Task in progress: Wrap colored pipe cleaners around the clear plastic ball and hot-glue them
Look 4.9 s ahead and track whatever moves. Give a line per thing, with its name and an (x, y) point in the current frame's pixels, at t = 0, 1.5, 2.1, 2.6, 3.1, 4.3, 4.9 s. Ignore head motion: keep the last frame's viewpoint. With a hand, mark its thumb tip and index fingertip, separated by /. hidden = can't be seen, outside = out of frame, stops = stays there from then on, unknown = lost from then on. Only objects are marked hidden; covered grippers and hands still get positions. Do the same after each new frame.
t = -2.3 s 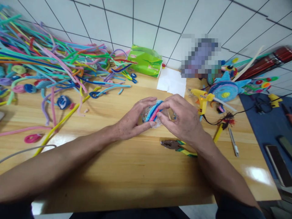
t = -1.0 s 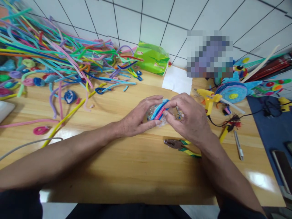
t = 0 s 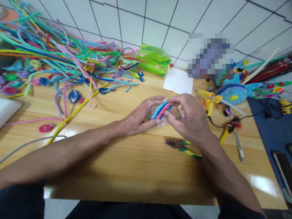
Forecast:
left hand: (159, 126)/(167, 103) (160, 123)/(168, 111) (160, 125)/(169, 103) (162, 117)/(166, 99) (160, 118)/(164, 101) (160, 119)/(160, 101) (162, 116)/(161, 102)
right hand: (167, 110)/(164, 104) (181, 99)/(182, 100) (170, 106)/(171, 107) (166, 112)/(167, 112) (165, 112)/(168, 111) (165, 111)/(167, 111) (163, 111)/(165, 113)

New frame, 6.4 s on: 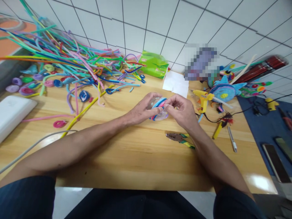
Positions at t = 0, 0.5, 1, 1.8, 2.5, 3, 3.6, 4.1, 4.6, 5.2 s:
yellow hot glue gun: (203, 97) (203, 97) (212, 91) (190, 101) stops

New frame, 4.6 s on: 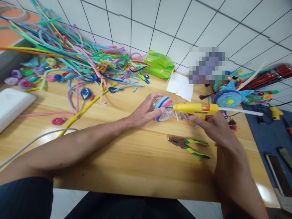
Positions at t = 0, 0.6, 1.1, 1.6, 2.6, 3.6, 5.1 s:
yellow hot glue gun: (200, 109) (200, 109) (199, 109) (224, 100) (212, 107) (215, 102) (215, 102)
small metal scissors: (182, 116) (182, 116) (182, 116) (182, 116) (182, 116) (182, 116) (179, 109)
right hand: (184, 118)/(187, 115) (184, 117)/(187, 115) (184, 118)/(185, 115) (204, 105)/(204, 104) (211, 118)/(213, 117) (204, 129)/(205, 132) (181, 110)/(181, 113)

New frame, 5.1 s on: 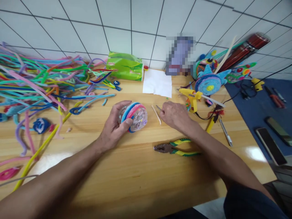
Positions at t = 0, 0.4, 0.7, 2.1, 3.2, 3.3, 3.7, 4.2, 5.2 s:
small metal scissors: (160, 109) (180, 100) (146, 121) (141, 121) (148, 117) (152, 109) (153, 109) hidden hidden
left hand: (131, 120)/(129, 104) (132, 121)/(130, 104) (133, 121)/(131, 104) (133, 121)/(132, 104) (133, 119)/(131, 105) (133, 118)/(132, 105) stops
right hand: (163, 110)/(164, 113) (179, 103)/(176, 103) (150, 122)/(144, 122) (146, 122)/(141, 125) (148, 117)/(143, 115) (153, 110)/(149, 107) (151, 109)/(149, 107) (139, 109)/(140, 113) (140, 107)/(139, 111)

